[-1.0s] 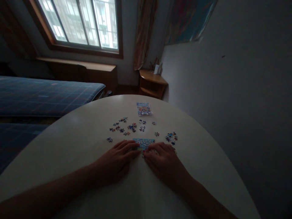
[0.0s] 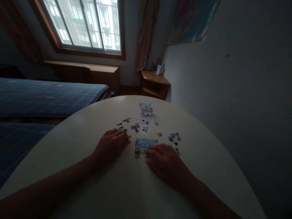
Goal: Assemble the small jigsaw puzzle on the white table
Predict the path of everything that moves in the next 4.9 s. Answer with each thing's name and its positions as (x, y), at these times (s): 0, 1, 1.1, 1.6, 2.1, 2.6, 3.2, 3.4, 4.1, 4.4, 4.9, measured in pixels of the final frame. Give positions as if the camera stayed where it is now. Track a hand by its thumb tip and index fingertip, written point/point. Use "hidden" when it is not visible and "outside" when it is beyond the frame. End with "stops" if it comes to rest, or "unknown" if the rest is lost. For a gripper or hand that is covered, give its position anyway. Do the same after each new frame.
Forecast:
small reddish jigsaw piece: (129, 137) (127, 138) (126, 139) (127, 141) (140, 152) (144, 156) (149, 154) (148, 154) (151, 154) (155, 155) (156, 156)
left hand: (127, 140)/(128, 141) (120, 142)/(126, 139) (120, 141)/(125, 140) (126, 141)/(125, 141) (135, 150)/(136, 153) (139, 157)/(143, 158) (137, 168)/(148, 158) (137, 168)/(148, 158) (137, 167)/(149, 158) (136, 167)/(148, 158) (141, 176)/(152, 157)
right hand: (150, 161)/(146, 154) (161, 150)/(157, 147) (161, 150)/(156, 146) (161, 151)/(156, 147) (151, 158)/(148, 156) (148, 156)/(147, 156) (153, 155)/(151, 156) (152, 155)/(150, 155) (155, 157)/(153, 157) (159, 157)/(154, 155) (160, 156)/(157, 157)

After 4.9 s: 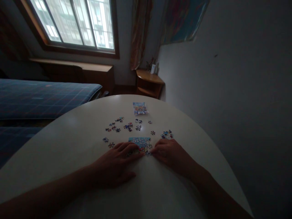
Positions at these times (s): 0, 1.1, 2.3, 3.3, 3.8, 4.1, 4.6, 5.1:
right hand: (154, 153)/(151, 154) (152, 157)/(147, 157) (152, 151)/(151, 150) (153, 154)/(151, 149) (153, 152)/(152, 150) (153, 151)/(151, 150) (156, 159)/(154, 158) (154, 160)/(152, 158)

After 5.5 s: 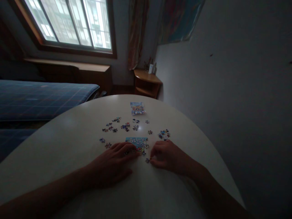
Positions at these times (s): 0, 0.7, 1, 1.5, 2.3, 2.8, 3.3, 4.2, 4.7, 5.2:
small blue and white jigsaw piece: (135, 129) (135, 129) (135, 129) (136, 128) (146, 140) (145, 149) stops
left hand: (130, 169)/(141, 156) (116, 145)/(120, 137) (112, 138)/(111, 128) (113, 136)/(111, 126) (123, 170)/(136, 157) (121, 172)/(136, 157) (121, 173)/(136, 157) (122, 172)/(136, 157) (103, 145)/(107, 146) (115, 137)/(119, 136)
right hand: (153, 161)/(152, 159) (160, 136)/(160, 127) (161, 131)/(160, 126) (138, 129)/(138, 128) (149, 140)/(147, 141) (149, 149)/(147, 150) (149, 152)/(146, 151) (152, 146)/(146, 142) (153, 140)/(149, 135) (153, 140)/(148, 135)

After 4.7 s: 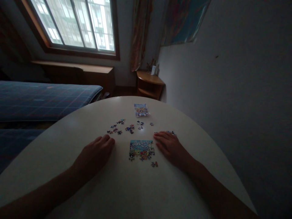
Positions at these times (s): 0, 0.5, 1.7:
left hand: (107, 147)/(111, 148) (119, 139)/(123, 138) (119, 134)/(117, 125)

